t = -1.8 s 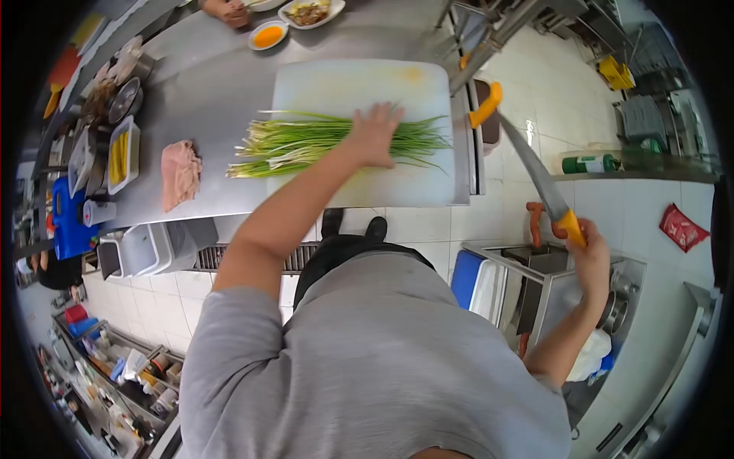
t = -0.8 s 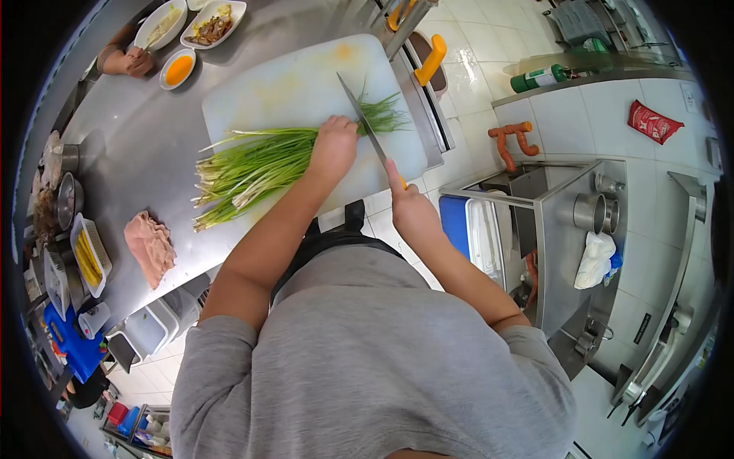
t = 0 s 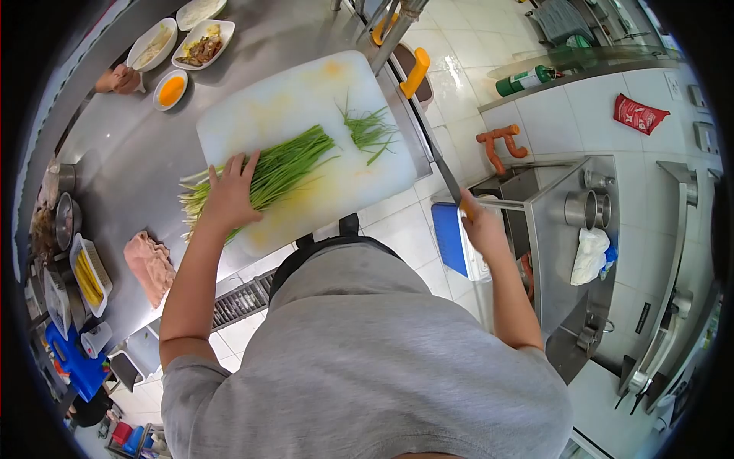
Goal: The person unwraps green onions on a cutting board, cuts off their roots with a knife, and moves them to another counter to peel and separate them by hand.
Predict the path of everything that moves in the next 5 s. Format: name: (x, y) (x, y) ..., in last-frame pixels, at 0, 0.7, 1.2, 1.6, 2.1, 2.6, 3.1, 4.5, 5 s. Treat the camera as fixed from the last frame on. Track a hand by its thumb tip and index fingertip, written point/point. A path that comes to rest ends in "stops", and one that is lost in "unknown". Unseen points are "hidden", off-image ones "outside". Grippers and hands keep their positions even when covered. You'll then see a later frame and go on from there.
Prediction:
knife with orange handle: (443, 166) (434, 100) stops
large bunch of green onions: (259, 179) (257, 175) (254, 173) (254, 173) (254, 173) (254, 173) (256, 169) (568, 264) (556, 284)
cut green onion tips: (368, 130) (369, 138) (431, 129) (448, 148) (482, 101) (395, 94) hidden hidden hidden
left hand: (260, 210)/(255, 149) (254, 200)/(250, 159) (326, 169)/(330, 136) (396, 137)/(391, 135) (401, 162)/(406, 144) (377, 174)/(377, 156) (251, 216)/(239, 154) (583, 277)/(583, 272) (576, 292)/(565, 290)
right hand: (466, 219)/(464, 188) (369, 166)/(357, 144) (421, 126)/(418, 117) (448, 138)/(444, 132) (483, 95)/(483, 90) (412, 77)/(408, 82) (462, 167)/(459, 167) (480, 364)/(476, 359) (492, 377)/(490, 373)

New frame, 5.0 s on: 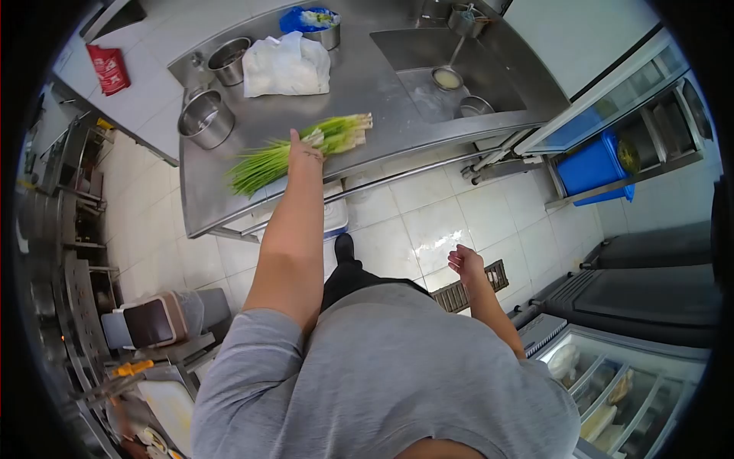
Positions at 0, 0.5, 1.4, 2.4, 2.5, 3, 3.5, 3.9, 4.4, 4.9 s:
large bunch of green onions: (298, 151) (316, 132) stops
long green onion stalk: hidden (318, 97) (344, 67) (347, 79) (349, 78) (346, 77) (348, 76) (352, 71) stops
left hand: (285, 131)/(301, 137) (330, 87)/(327, 88) (349, 67)/(346, 72) (352, 79)/(346, 82) (353, 77)/(347, 80) (351, 77)/(346, 82) (353, 74)/(348, 78) (355, 73)/(350, 76) (356, 70)/(351, 73) (359, 68)/(354, 70)
right hand: (459, 250)/(456, 247) (435, 180)/(433, 177) (363, 53)/(361, 56) (368, 54)/(364, 42) (363, 64)/(355, 55) (361, 55)/(357, 51) (365, 67)/(362, 68) (363, 56)/(354, 53) (364, 56)/(361, 47) (359, 61)/(359, 53)

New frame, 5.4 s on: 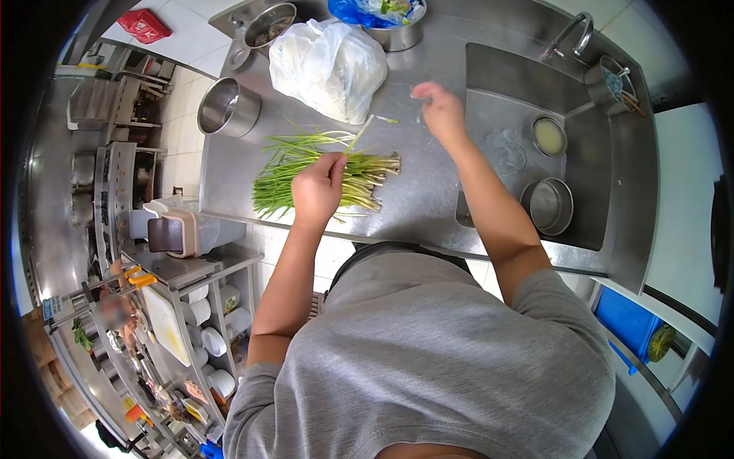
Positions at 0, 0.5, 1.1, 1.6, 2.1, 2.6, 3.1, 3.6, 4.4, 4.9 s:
long green onion stalk: (345, 154) (345, 155) (345, 148) (312, 147) (336, 146) (351, 140) (341, 132) (261, 142) (298, 177) (253, 204)
left hand: (345, 159)/(342, 160) (346, 159)/(342, 159) (345, 151)/(342, 156) (316, 144)/(324, 142) (345, 147)/(351, 144) (369, 137)/(370, 145) (333, 113)/(338, 104) (228, 130)/(228, 121) (283, 176)/(281, 138) (251, 207)/(251, 170)
right hand: (418, 100)/(417, 91) (403, 116)/(399, 112) (401, 120)/(398, 116) (404, 141)/(399, 137) (411, 111)/(408, 104) (388, 133)/(384, 124) (369, 118)/(365, 115) (405, 145)/(401, 137) (279, 171)/(282, 168) (282, 200)/(279, 194)

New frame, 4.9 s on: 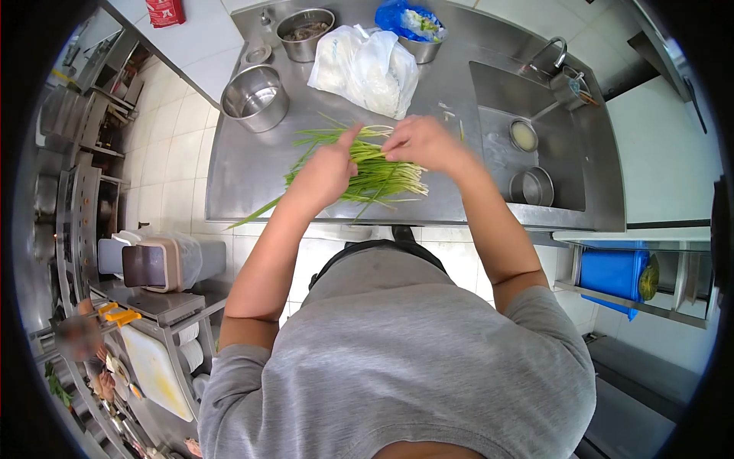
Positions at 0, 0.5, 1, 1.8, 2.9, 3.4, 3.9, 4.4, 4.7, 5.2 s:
long green onion stalk: (319, 181) (310, 190) (283, 163) (264, 162) stops
few thin green onion stalks: hidden hidden hidden hidden (375, 154) (417, 125) (430, 132) (437, 128) (433, 129) (437, 123)
left hand: (349, 167)/(357, 126) (333, 185)/(340, 143) (297, 170)/(298, 144) (324, 171)/(319, 165) (388, 155)/(387, 152) (432, 121)/(428, 126) (441, 127)/(432, 130) (441, 124)/(439, 133) (432, 129)/(431, 138) (440, 122)/(433, 126)
right hand: (392, 158)/(387, 152) (364, 157)/(359, 151) (404, 137)/(407, 118) (376, 137)/(378, 120) (456, 119)/(454, 109) (448, 110)/(441, 107) (452, 125)/(452, 122) (451, 120)/(444, 116) (460, 106)/(454, 103) (445, 121)/(442, 124)

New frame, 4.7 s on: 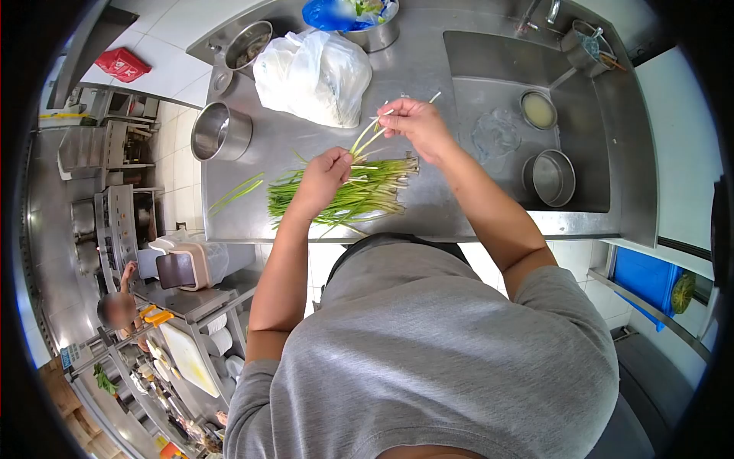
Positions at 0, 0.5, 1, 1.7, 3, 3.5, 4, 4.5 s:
few thin green onion stalks: (349, 156) (350, 149) (343, 153) (349, 160) (335, 153) (350, 150) (264, 162) (241, 189)
left hand: (349, 156)/(352, 165) (351, 149)/(347, 153) (342, 155)/(341, 160) (351, 161)/(347, 163) (331, 156)/(332, 160) (349, 151)/(349, 157) (261, 164)/(263, 163) (327, 178)/(325, 166)
right hand: (382, 118)/(377, 113) (359, 145)/(361, 146) (409, 94)/(405, 98) (359, 161)/(357, 153) (393, 120)/(387, 116) (358, 140)/(353, 134) (409, 88)/(406, 82) (383, 149)/(378, 137)

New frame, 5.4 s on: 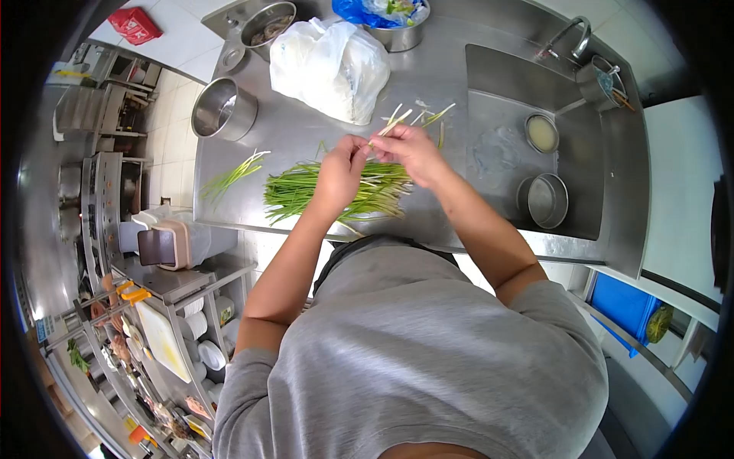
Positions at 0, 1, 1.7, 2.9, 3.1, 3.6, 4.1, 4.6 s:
pair of short green onion stalks: (367, 145) (357, 166) (349, 160) (331, 145) (323, 124) (218, 137) (236, 145) (236, 145)
left hand: (364, 148)/(362, 148) (364, 167)/(359, 167) (352, 161)/(348, 165) (326, 148)/(329, 139) (315, 119)/(310, 107) (210, 130)/(204, 122) (358, 164)/(357, 158) (382, 147)/(380, 145)
right hand: (376, 139)/(375, 141) (392, 155)/(393, 149) (394, 144)/(390, 136) (400, 113)/(396, 102) (346, 149)/(339, 143) (406, 143)/(399, 141) (392, 150)/(391, 142) (400, 122)/(396, 118)

